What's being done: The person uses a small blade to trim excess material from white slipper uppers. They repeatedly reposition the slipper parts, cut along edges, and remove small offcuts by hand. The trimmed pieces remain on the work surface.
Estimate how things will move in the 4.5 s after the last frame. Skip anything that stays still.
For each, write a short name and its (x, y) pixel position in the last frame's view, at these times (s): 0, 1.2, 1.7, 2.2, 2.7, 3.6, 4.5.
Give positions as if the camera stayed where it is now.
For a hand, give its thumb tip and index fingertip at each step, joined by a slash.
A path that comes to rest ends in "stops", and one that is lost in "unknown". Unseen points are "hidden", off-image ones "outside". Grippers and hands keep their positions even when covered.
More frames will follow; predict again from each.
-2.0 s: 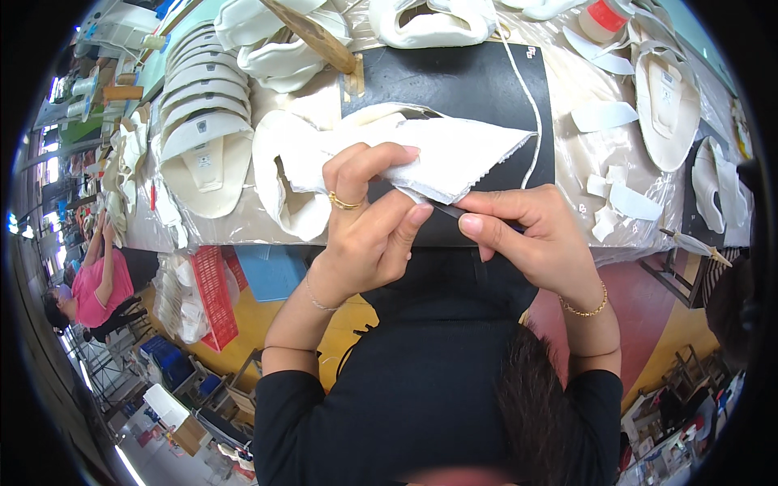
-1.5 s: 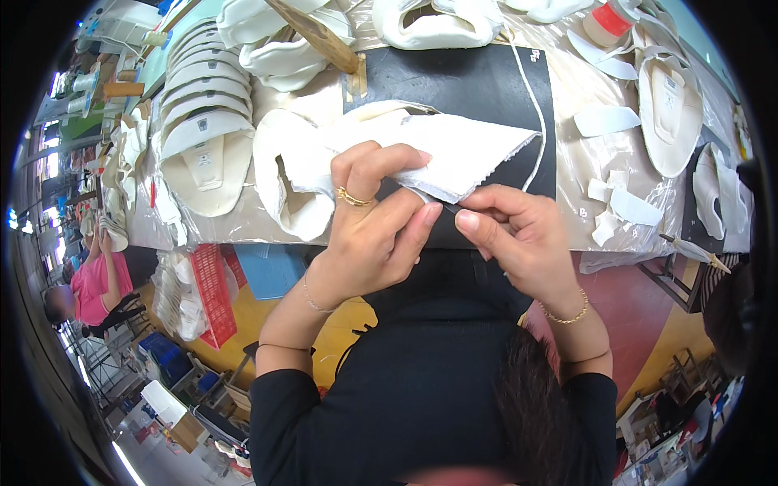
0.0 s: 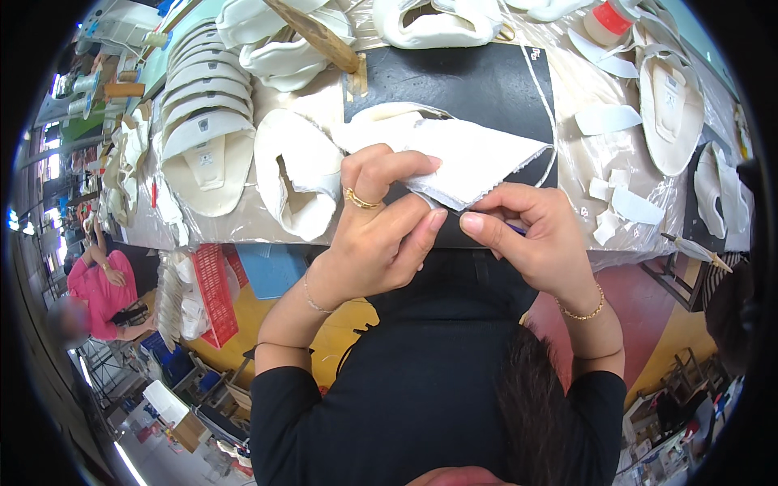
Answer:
white slipper upper: (445, 152) (440, 146) (449, 153) (441, 147) (433, 136) (442, 142) (388, 113)
purple-handled thread snips: (501, 222) (466, 208) (500, 223) (474, 214) (463, 192) hidden (496, 156)
left hand: (431, 216)/(421, 218) (430, 206)/(418, 212) (437, 216)/(422, 220) (430, 205)/(422, 207) (429, 190)/(420, 194) (443, 209)/(435, 204) (471, 165)/(463, 166)
right hand: (463, 222)/(464, 221) (468, 210)/(453, 208) (462, 219)/(466, 221) (468, 213)/(461, 216) (458, 202)/(444, 191) (487, 200)/(493, 214) (510, 144)/(508, 151)

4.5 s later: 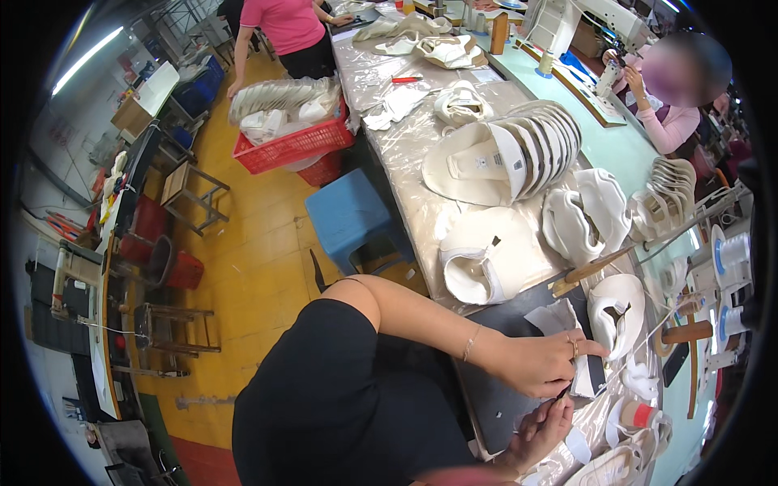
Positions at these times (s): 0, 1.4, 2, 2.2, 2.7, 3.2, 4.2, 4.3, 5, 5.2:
white slipper upper: (568, 330) (533, 377) (551, 343) (538, 338) (540, 336) (542, 334) (549, 342) (548, 342) (559, 344) (523, 377)
purple-handled thread snips: (560, 397) hidden (582, 397) (582, 397) (582, 397) (582, 397) hidden hidden hidden hidden
left hand: (554, 388)/(547, 383) (560, 357)/(543, 357) (533, 383)/(531, 373) (520, 385)/(513, 379) (529, 387)/(519, 382) (525, 396)/(516, 383) (546, 408)/(539, 403) (547, 409)/(542, 404) (545, 396)/(533, 380) (548, 388)/(545, 382)
right hand: (563, 400)/(556, 400) (538, 391)/(565, 380) (520, 393)/(551, 383) (514, 387)/(536, 385) (551, 382)/(540, 383) (541, 387)/(539, 385) (574, 409)/(560, 406) (577, 408)/(562, 406) (571, 380)/(556, 379) (574, 373)/(557, 371)

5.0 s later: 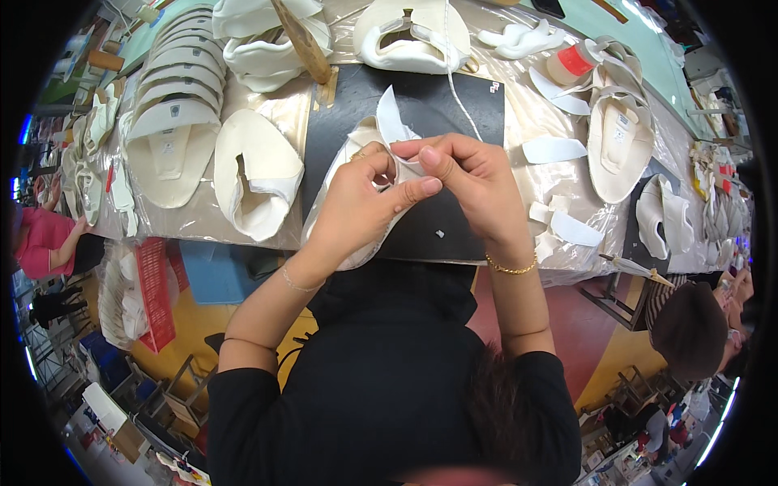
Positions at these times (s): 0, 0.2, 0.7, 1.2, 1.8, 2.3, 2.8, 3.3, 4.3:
white slipper upper: (365, 143) (381, 214) (385, 213) (381, 212) (407, 163) (404, 167) (339, 167) (349, 148) (350, 161)
left hand: (432, 191)/(405, 190) (420, 182)/(418, 175) (420, 177)/(422, 166) (424, 173)/(420, 169) (426, 174)/(407, 179) (423, 177)/(400, 177) (424, 180)/(416, 172) (430, 181)/(404, 170) (430, 192)/(412, 188)
right hand: (421, 151)/(412, 167) (413, 143)/(403, 160) (415, 137)/(422, 167) (423, 131)/(419, 158) (419, 136)/(417, 161) (420, 140)/(417, 166) (426, 144)/(425, 169) (431, 155)/(421, 165) (424, 177)/(418, 176)

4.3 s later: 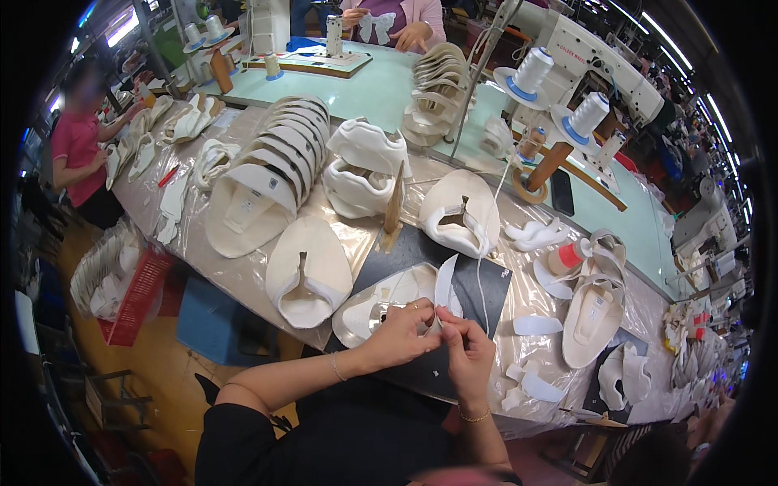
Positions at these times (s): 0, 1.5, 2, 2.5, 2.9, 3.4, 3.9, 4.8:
white slipper upper: (396, 299) (390, 301) (386, 302) (386, 298) (386, 298) (385, 300) (411, 284) (417, 289)
left hand: (444, 338)/(431, 332) (435, 343)/(433, 331) (431, 343)/(426, 325) (429, 346)/(425, 328) (431, 345)/(426, 328) (432, 344)/(423, 330) (438, 344)/(438, 326) (369, 341)/(367, 318)
right hand: (445, 326)/(440, 325) (442, 332)/(436, 333) (430, 334)/(427, 332) (431, 334)/(427, 332) (431, 334)/(429, 330) (430, 334)/(428, 330) (439, 336)/(442, 328) (368, 353)/(383, 340)

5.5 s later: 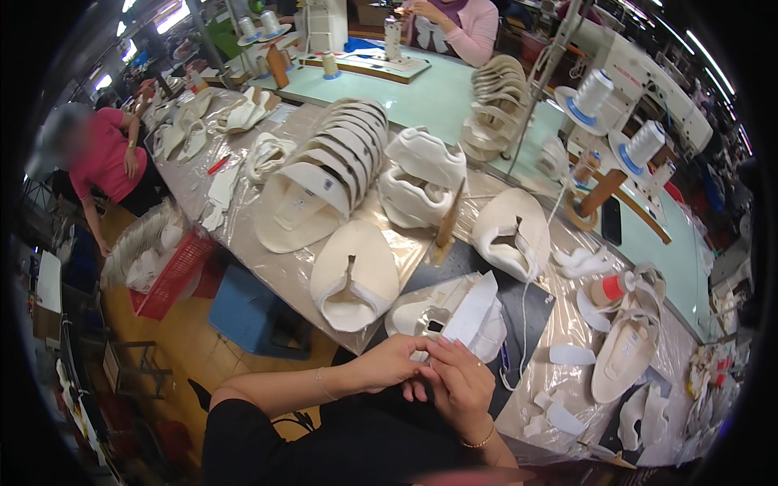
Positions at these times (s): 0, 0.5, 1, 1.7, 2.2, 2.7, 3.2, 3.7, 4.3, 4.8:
white slipper upper: (452, 313) (450, 309) (454, 310) (454, 311) (454, 310) (470, 297) (476, 297) (472, 295) (461, 294) (461, 293)
left hand: (436, 370)/(446, 360) (443, 359)/(445, 358) (448, 370)/(458, 349) (460, 359)/(464, 359) (463, 364)/(461, 368) (473, 357)/(475, 360) (472, 358)/(473, 360) (472, 362)/(475, 363) (462, 362)/(466, 361) (462, 359)/(465, 360)
right hand: (422, 366)/(432, 358) (430, 373)/(452, 352) (423, 378)/(444, 355) (452, 361)/(465, 348) (461, 361)/(462, 353) (459, 364)/(476, 350) (460, 362)/(482, 345) (466, 358)/(480, 348) (454, 356)/(470, 346) unknown

